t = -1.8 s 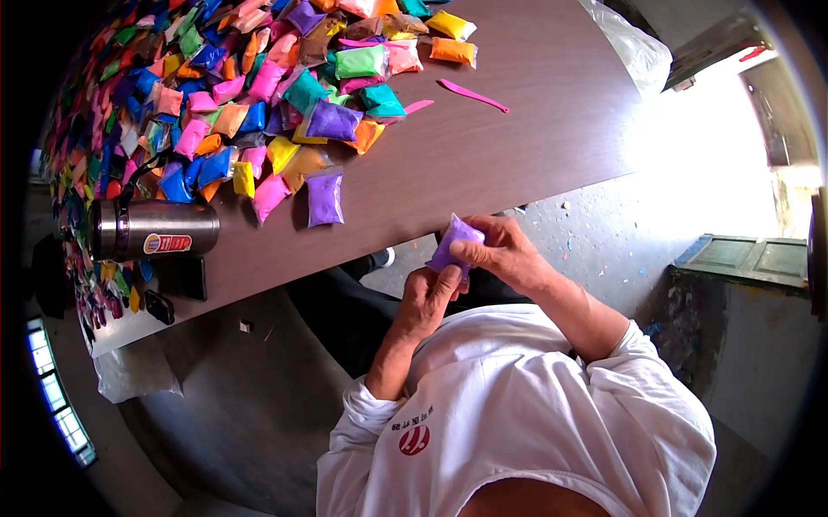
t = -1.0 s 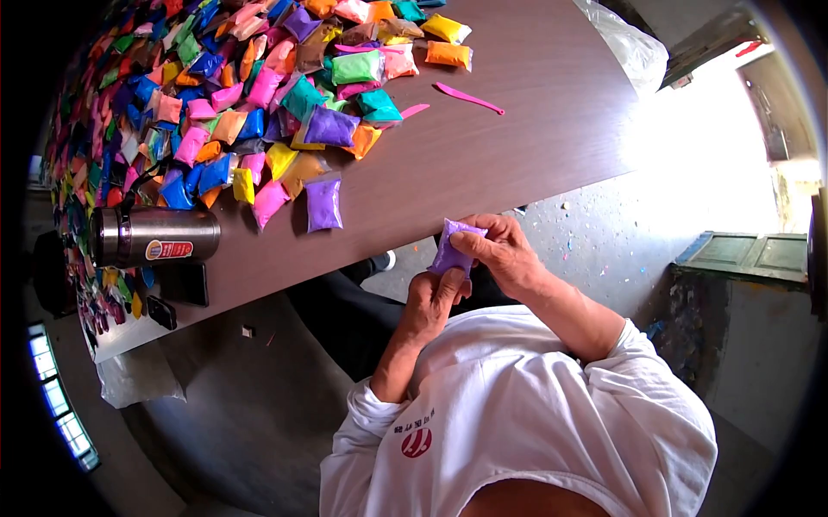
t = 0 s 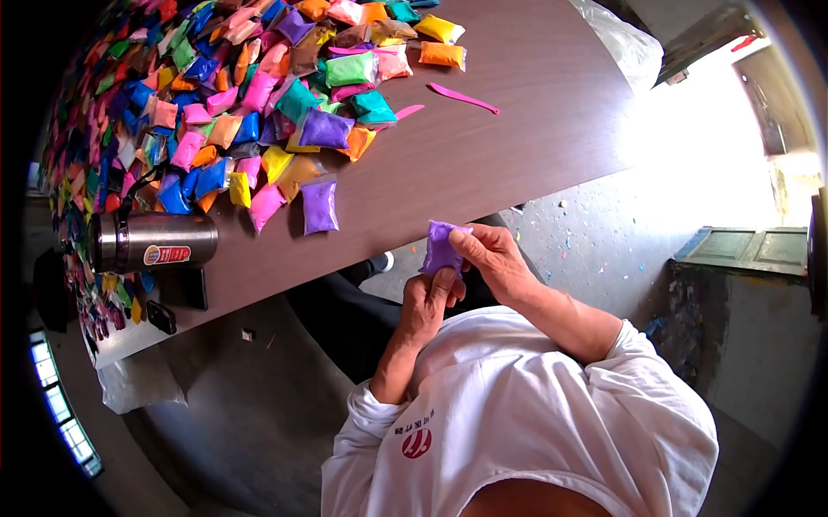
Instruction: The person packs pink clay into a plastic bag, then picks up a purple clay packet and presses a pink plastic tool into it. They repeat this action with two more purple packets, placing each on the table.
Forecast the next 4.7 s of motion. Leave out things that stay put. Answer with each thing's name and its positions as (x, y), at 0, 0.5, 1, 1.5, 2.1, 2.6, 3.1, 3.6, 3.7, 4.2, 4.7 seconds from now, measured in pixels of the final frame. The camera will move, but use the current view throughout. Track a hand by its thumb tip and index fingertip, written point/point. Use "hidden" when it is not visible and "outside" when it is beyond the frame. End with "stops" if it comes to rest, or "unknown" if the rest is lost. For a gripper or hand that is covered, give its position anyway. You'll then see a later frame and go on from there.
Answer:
left hand: (447, 268)/(458, 295) (449, 271)/(459, 298) (450, 270)/(459, 302) (437, 282)/(447, 309) (435, 270)/(452, 299) stops
right hand: (460, 231)/(443, 249) (450, 241)/(445, 268) (443, 254)/(443, 262) (462, 265)/(434, 223) (447, 248)/(444, 259) (451, 246)/(443, 275) (451, 242)/(444, 269) (455, 232)/(448, 267) (458, 230)/(451, 265) (446, 248)/(437, 251) (456, 230)/(448, 228)

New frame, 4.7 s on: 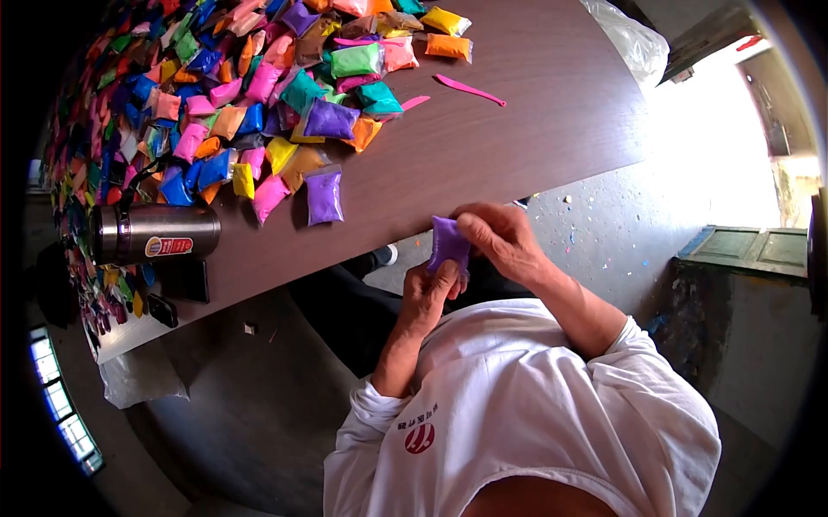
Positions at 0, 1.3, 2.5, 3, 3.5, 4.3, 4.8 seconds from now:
purple clay packet: (449, 246) (435, 234) (438, 212) stops
pink plastic sculpting tool: (470, 90) (470, 90) (458, 204) (453, 206) (453, 180) (440, 190) (458, 201)
left hand: (452, 261)/(458, 288) (438, 244)/(437, 277) (441, 219)/(446, 258) (440, 218)/(445, 261) (440, 221)/(447, 259) stops
right hand: (463, 221)/(455, 220) (481, 86)/(481, 86) (460, 206)/(468, 202) (453, 204)/(457, 199) (458, 179)/(465, 176) (443, 176)/(454, 179) (460, 201)/(470, 197)

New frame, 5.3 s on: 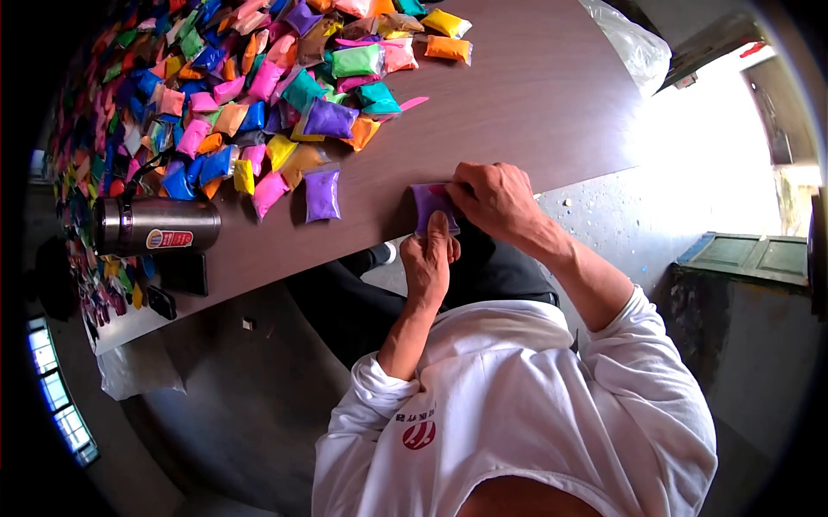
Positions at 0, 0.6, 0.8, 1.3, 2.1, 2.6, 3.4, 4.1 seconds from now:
pink plastic sculpting tool: (453, 190) (447, 198) (453, 179) (445, 189) (438, 178) (453, 172) (438, 200) (443, 163)
left hand: (439, 210)/(446, 255) (439, 215)/(451, 249) (441, 216)/(447, 252) (457, 228)/(445, 254) (426, 225)/(444, 253) (424, 219)/(446, 255) (426, 213)/(447, 255) (432, 209)/(445, 253)
right hand: (453, 187)/(466, 188) (450, 195)/(460, 196) (455, 175)/(465, 175) (420, 214)/(457, 188) (440, 185)/(443, 180) (458, 173)/(455, 166) (439, 198)/(452, 196) (439, 158)/(446, 157)

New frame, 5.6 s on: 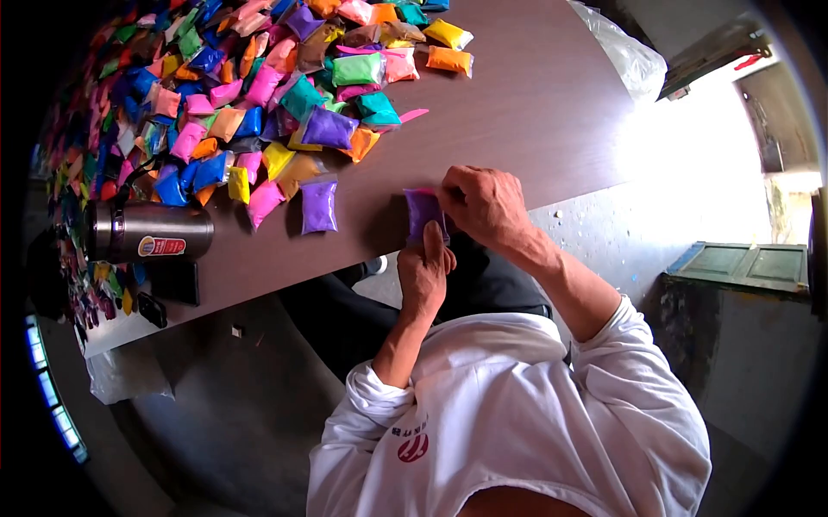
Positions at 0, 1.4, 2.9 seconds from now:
purple clay packet: (424, 215) (402, 216) (454, 254)
pink plastic sculpting tool: (440, 194) hidden (522, 84)
left hand: (435, 223)/(446, 258) (423, 227)/(429, 251) (436, 255)/(446, 286)
right hand: (445, 191)/(455, 190) (433, 203)/(436, 198) (458, 252)/(457, 239)

